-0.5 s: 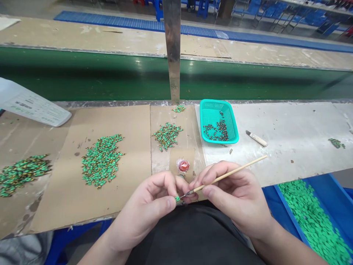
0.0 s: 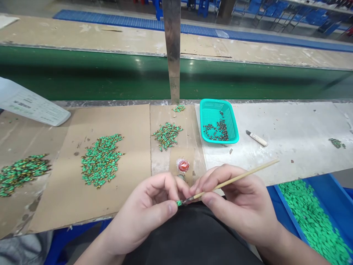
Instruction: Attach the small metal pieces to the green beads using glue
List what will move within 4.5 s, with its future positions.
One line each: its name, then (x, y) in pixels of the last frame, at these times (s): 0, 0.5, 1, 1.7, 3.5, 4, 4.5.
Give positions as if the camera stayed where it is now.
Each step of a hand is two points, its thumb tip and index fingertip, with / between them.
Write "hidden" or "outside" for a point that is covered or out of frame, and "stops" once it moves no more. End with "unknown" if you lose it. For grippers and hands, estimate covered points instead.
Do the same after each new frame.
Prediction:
thin wooden brush: (229, 181) (239, 187) (237, 185) (238, 186) (206, 130) (212, 121) (218, 123)
green bead: (179, 203) (181, 207) (181, 207) (181, 208) hidden hidden (172, 180)
right hand: (198, 199)/(203, 196) (200, 203)/(205, 203) (201, 201)/(208, 201) (202, 202)/(209, 204) (197, 133)/(199, 130) (202, 125)/(203, 123) (203, 125)/(204, 126)

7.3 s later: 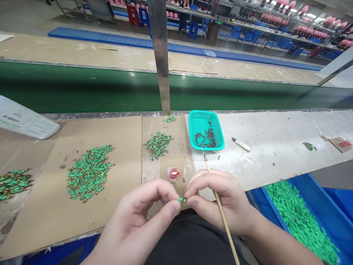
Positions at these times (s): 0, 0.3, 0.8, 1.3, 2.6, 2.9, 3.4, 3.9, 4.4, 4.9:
thin wooden brush: (220, 207) (220, 210) (220, 210) (216, 207) (204, 187) (213, 180) (231, 177) (211, 161) (205, 162) (201, 162)
green bead: hidden hidden hidden hidden hidden hidden hidden hidden (118, 169) (143, 178)
left hand: (176, 199)/(176, 212) (168, 205)/(180, 211) (169, 202)/(180, 210) (170, 201)/(178, 213) (179, 202)/(179, 205) (164, 157)/(163, 157) (115, 164)/(111, 158) (115, 156)/(109, 161) (128, 169)/(125, 167) (148, 180)/(150, 177)
right hand: (185, 200)/(188, 206) (184, 204)/(186, 210) (183, 203)/(185, 208) (182, 202)/(184, 208) (181, 195)/(180, 202) (190, 170)/(189, 175) (210, 164)/(208, 169) (202, 161)/(196, 163) (201, 159)/(196, 163) (198, 160)/(193, 163)

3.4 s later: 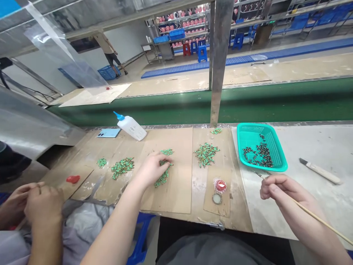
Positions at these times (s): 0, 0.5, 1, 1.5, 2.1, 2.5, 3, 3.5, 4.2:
thin wooden brush: (302, 207) (269, 178) (259, 178) (254, 177) (251, 174) (249, 175) (250, 176) (271, 199) (276, 207)
green bead: hidden hidden (179, 166) (196, 178) (206, 187) (208, 189) (208, 189) (219, 203) (220, 206)
left hand: (174, 162)/(172, 157) (175, 156)/(171, 158) (186, 168)/(182, 166) (201, 181)/(201, 179) (210, 191)/(206, 195) (211, 191)/(207, 193) (209, 187)/(207, 193) (223, 198)/(218, 208) (220, 201)/(218, 210)
right hand: (268, 182)/(263, 187) (257, 176)/(247, 177) (256, 173)/(246, 176) (251, 174)/(243, 176) (238, 174)/(239, 178) (237, 175)/(238, 179) (238, 176)/(239, 178) (249, 199)/(253, 202) (244, 210)/(245, 207)

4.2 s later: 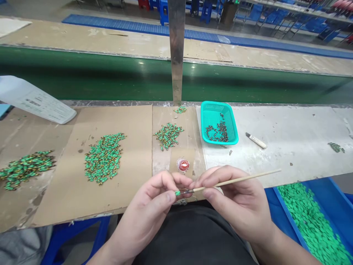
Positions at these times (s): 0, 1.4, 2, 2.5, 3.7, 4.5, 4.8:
thin wooden brush: (229, 182) (238, 185) (238, 183) (236, 183) (272, 144) (214, 124) (227, 128)
green bead: (178, 194) (178, 196) (179, 196) (179, 196) (165, 180) (162, 180) (168, 178)
left hand: (177, 189)/(176, 198) (178, 190)/(177, 199) (178, 191)/(180, 199) (178, 190)/(178, 199) (166, 176)/(164, 185) (161, 176)/(157, 184) (168, 174)/(163, 184)
right hand: (201, 192)/(202, 190) (202, 195)/(205, 193) (202, 195)/(206, 192) (201, 193)/(206, 192) (250, 133)/(239, 138) (205, 126)/(206, 122) (207, 131)/(206, 133)

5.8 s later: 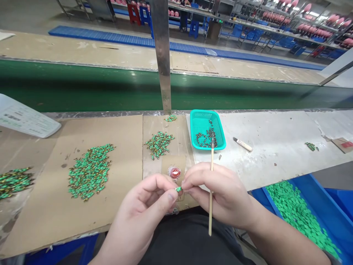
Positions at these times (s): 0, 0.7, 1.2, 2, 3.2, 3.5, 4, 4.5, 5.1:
thin wooden brush: (211, 188) (211, 190) (216, 197) (214, 200) stops
green bead: (179, 189) (176, 190) (180, 195) stops
small metal cap: (182, 189) (180, 189) (184, 195) stops
left hand: (180, 187)/(174, 202) (179, 188)/(175, 204) (171, 197)/(180, 200) (168, 201)/(179, 206) (167, 200)/(179, 205) (167, 199)/(176, 203) (169, 200)/(179, 203) (171, 198)/(178, 203) (172, 198)/(177, 207)
right hand: (186, 187)/(182, 195) (183, 191)/(180, 195) (182, 197)/(182, 201) (184, 201)/(182, 207) (183, 200)/(182, 206) (184, 199)/(185, 203) (183, 202)/(183, 205) (186, 202)/(187, 203) (184, 198)/(185, 205)

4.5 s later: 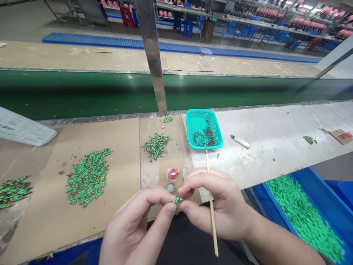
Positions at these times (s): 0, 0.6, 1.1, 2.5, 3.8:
thin wooden brush: (211, 200) (209, 199) (220, 179) (208, 163) (211, 164)
white glue bottle with blue nozzle: (21, 127) (21, 127) (21, 127) (21, 127) (70, 163)
left hand: (168, 200)/(174, 204) (168, 199)/(173, 208) (155, 152)/(152, 152) (125, 176)/(124, 178) (95, 185)/(84, 160)
right hand: (181, 203)/(181, 204) (180, 199)/(180, 206) (211, 164)/(191, 174) (200, 162)/(196, 164) (203, 162)/(199, 165)

